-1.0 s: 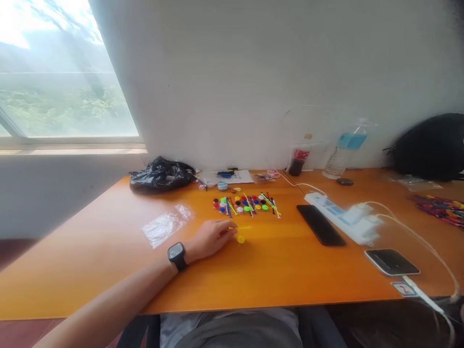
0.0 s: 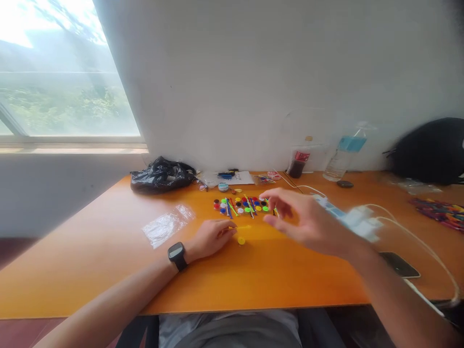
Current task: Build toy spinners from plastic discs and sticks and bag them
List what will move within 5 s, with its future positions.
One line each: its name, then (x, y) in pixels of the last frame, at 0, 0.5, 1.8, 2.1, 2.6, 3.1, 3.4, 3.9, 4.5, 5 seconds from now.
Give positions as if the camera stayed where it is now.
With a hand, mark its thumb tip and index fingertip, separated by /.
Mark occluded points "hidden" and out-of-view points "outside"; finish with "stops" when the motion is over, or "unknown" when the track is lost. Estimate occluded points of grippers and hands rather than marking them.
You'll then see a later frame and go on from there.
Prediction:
yellow plastic stick: (240, 227) (240, 231) (238, 238) stops
left hand: (234, 230)/(236, 232) (235, 234)/(237, 237) (237, 240)/(234, 245) (236, 241)/(234, 247) (229, 216)/(231, 225) (231, 219)/(233, 223) (239, 240)/(237, 241) (239, 237)/(237, 226) (217, 216)/(221, 209) (220, 219)/(229, 212)
right hand: (262, 224)/(257, 208) (243, 234)/(248, 237) (240, 238)/(245, 240) (239, 239)/(245, 242) (251, 215)/(243, 223) (249, 211)/(249, 227) (242, 228)/(243, 232) (252, 212)/(250, 227) (255, 207)/(266, 229) (246, 218)/(248, 224)

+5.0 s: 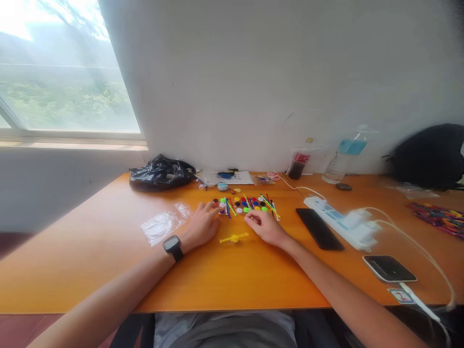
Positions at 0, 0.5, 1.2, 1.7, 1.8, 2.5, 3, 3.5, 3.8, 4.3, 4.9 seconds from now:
blue plastic disc: (221, 212) (220, 217) (222, 217) (224, 214) (225, 215) (227, 217) (230, 222) stops
blue plastic stick: (228, 210) (229, 211) (229, 208) (241, 208) (241, 208) (237, 213) (231, 221) (226, 224) (226, 225) (228, 228) (229, 228)
left hand: (219, 218)/(228, 212) (221, 219)/(225, 218) (221, 221)/(226, 220) (228, 218)/(227, 214) (229, 218)/(228, 214) (233, 221)/(233, 216) (239, 228)/(238, 221) (235, 225)/(237, 222) (234, 226)/(236, 223) (232, 229)/(235, 227) (229, 225)/(227, 222)
right hand: (245, 218)/(247, 225) (230, 206)/(229, 209) (232, 205)/(232, 206) (245, 211)/(248, 215) (246, 213)/(248, 217) (242, 216)/(242, 216) (240, 222)/(237, 223) (237, 223)/(237, 226) (238, 224)/(237, 228) (237, 227)/(236, 230) (248, 222)/(240, 213)

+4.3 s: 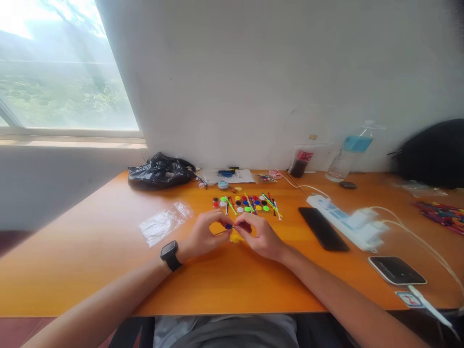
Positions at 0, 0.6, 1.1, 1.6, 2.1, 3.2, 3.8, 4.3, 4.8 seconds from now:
yellow plastic stick: (236, 238) (236, 238) (236, 238) (236, 238) (236, 246) (233, 245) (230, 241) (233, 243) (238, 247)
blue plastic disc: (228, 226) (227, 224) (226, 221) (225, 220) (218, 209) (224, 225) hidden hidden (228, 241)
blue plastic stick: (227, 228) (228, 228) (227, 220) (225, 218) (218, 208) (227, 227) (232, 224) (228, 235) (225, 246)
left hand: (231, 229)/(235, 227) (228, 225)/(226, 222) (226, 221)/(222, 219) (223, 221)/(223, 219) (216, 206)/(219, 206) (234, 229)/(234, 229) (231, 226)/(236, 229) (236, 232)/(234, 234) (227, 224)/(229, 229)
right hand: (237, 227)/(236, 230) (248, 221)/(240, 212) (263, 205)/(261, 233) (259, 205)/(257, 235) (236, 231)/(244, 234) (238, 246)/(233, 245) (236, 241)/(232, 239) (240, 245)/(231, 233) (241, 243)/(228, 239)

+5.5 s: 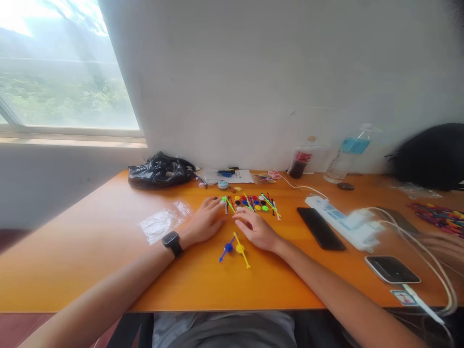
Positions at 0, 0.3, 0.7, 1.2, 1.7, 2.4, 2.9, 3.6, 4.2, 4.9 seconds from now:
green plastic disc: (224, 199) (224, 199) (224, 199) hidden hidden (227, 198) (222, 208) (229, 216) (230, 219) (233, 222)
green plastic stick: (231, 206) (231, 206) (230, 209) (232, 212) (235, 215) (240, 218) (239, 212) (231, 217) (229, 220) (232, 226)
left hand: (224, 218)/(231, 207) (226, 221)/(231, 210) (225, 218)/(229, 204) (225, 205)/(230, 200) (225, 201)/(230, 200) (230, 203)/(228, 197) (227, 212)/(225, 207) (234, 221)/(235, 213) (233, 222)/(233, 221) (234, 221)/(236, 219)
right hand: (238, 221)/(232, 221) (236, 225)/(231, 219) (235, 228)/(231, 223) (236, 229)/(233, 226) (239, 225)/(242, 229) (246, 225)/(248, 227) (246, 215)/(247, 219) (241, 219)/(237, 219) (240, 220)/(237, 223) (242, 217)/(237, 213)

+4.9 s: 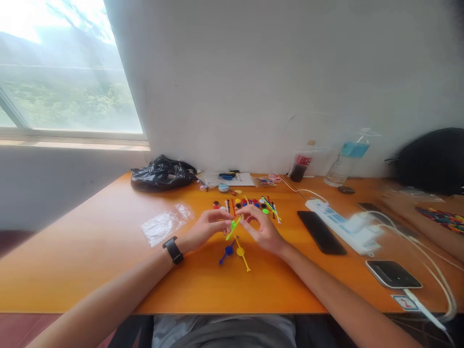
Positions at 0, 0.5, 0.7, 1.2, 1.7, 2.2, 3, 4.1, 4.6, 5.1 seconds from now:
blue plastic disc: (229, 251) (229, 251) (229, 251) (229, 251) (229, 251) (229, 251) (229, 251) (235, 242) (234, 249) (236, 250)
blue plastic stick: (228, 253) (228, 253) (228, 253) (228, 253) (228, 253) (228, 253) (228, 253) (234, 241) (232, 247) (238, 249)
green plastic disc: (233, 224) (232, 219) (231, 216) (226, 210) (220, 212) (219, 219) hidden (233, 236) (234, 242) (234, 241)
green plastic stick: (233, 228) (232, 221) (233, 218) (227, 210) (223, 214) (219, 218) (233, 226) (234, 235) (235, 241) (237, 241)
left hand: (235, 224)/(236, 222) (232, 218)/(232, 217) (231, 216)/(230, 214) (226, 210)/(225, 207) (219, 202)/(225, 208) (234, 219)/(231, 221) (235, 225)/(237, 230) (238, 250)/(243, 226) (237, 257)/(241, 235) (241, 261)/(247, 240)
right hand: (242, 219)/(238, 216) (251, 213)/(250, 239) (266, 202)/(260, 238) (259, 202)/(250, 230) (257, 203)/(248, 232) (236, 232)/(242, 237) (236, 258)/(234, 248) (235, 251)/(237, 240) (236, 260)/(235, 244) (243, 216)/(238, 223)

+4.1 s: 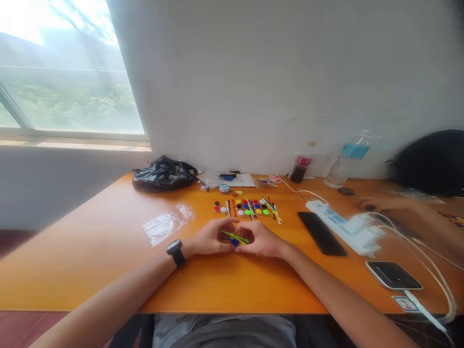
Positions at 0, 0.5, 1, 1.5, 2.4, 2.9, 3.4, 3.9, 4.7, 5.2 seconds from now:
blue plastic disc: (236, 243) (235, 249) (237, 250) (231, 251) (233, 254) stops
blue plastic stick: (235, 242) (233, 247) (239, 249) (233, 250) stops
green plastic stick: (234, 236) (235, 241) (238, 241) (235, 248) (232, 242) stops
red plastic disc: (217, 209) (217, 209) (217, 209) (217, 209) (217, 209) (216, 212) (219, 215) (223, 217) stops
red plastic stick: (234, 208) (234, 208) (234, 208) (234, 208) (236, 216) (237, 221) (237, 224) (237, 230) (238, 226) (242, 209)
left hand: (239, 250)/(243, 227) (237, 257)/(242, 236) (242, 261)/(247, 240) (243, 258)/(245, 255) (220, 219)/(222, 210) (218, 217)/(219, 214) (224, 218)/(223, 219) (231, 221)/(229, 218) (232, 219)/(226, 217) (233, 218)/(232, 215)
right hand: (236, 251)/(237, 240) (237, 260)/(236, 244) (243, 217)/(239, 224) (243, 223)/(234, 217) (241, 228)/(239, 229) (240, 230)/(234, 220) (243, 230)/(242, 231) (244, 229)/(240, 231) (244, 227)/(247, 231) (245, 213)/(244, 211)

